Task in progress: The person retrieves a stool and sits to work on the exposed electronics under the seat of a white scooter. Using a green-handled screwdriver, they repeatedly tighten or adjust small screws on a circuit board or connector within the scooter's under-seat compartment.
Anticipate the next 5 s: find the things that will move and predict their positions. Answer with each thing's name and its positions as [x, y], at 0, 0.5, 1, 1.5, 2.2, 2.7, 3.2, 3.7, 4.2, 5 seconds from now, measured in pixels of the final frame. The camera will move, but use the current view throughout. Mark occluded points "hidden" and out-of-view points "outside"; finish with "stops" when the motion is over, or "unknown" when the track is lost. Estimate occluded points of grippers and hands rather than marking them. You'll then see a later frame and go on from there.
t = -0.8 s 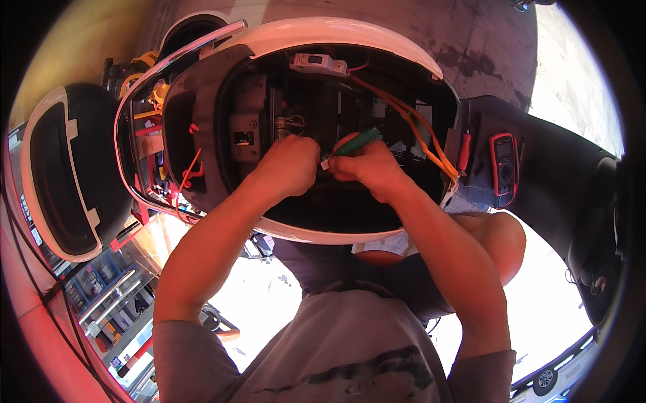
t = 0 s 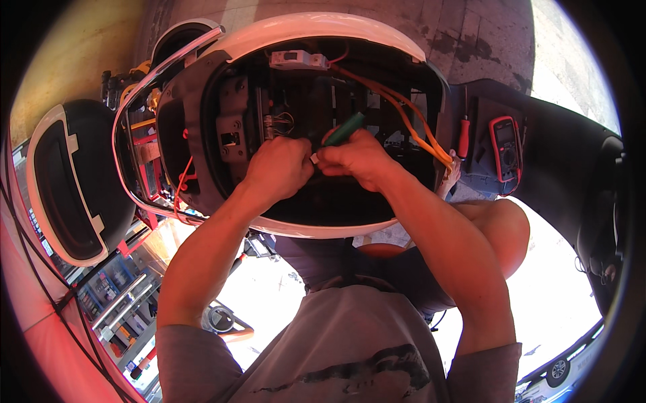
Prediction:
green-handled screwdriver: [344, 130] [345, 128] [343, 130] [345, 129] [344, 128] [343, 129] [342, 130] [344, 138] [342, 141] [337, 146]

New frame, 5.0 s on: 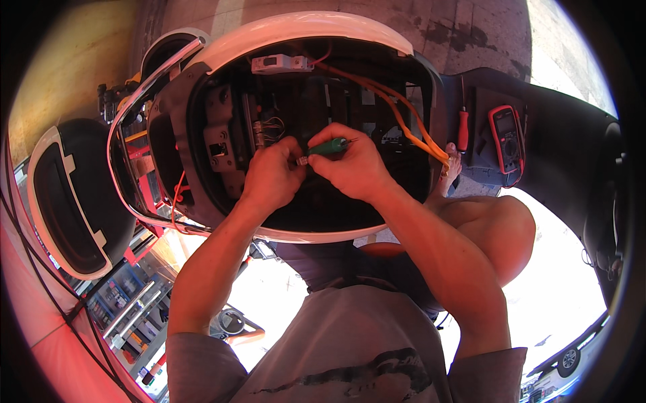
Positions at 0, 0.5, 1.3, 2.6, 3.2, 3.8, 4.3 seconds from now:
green-handled screwdriver: [328, 148] [327, 152] [326, 155] [327, 153] [325, 155] stops

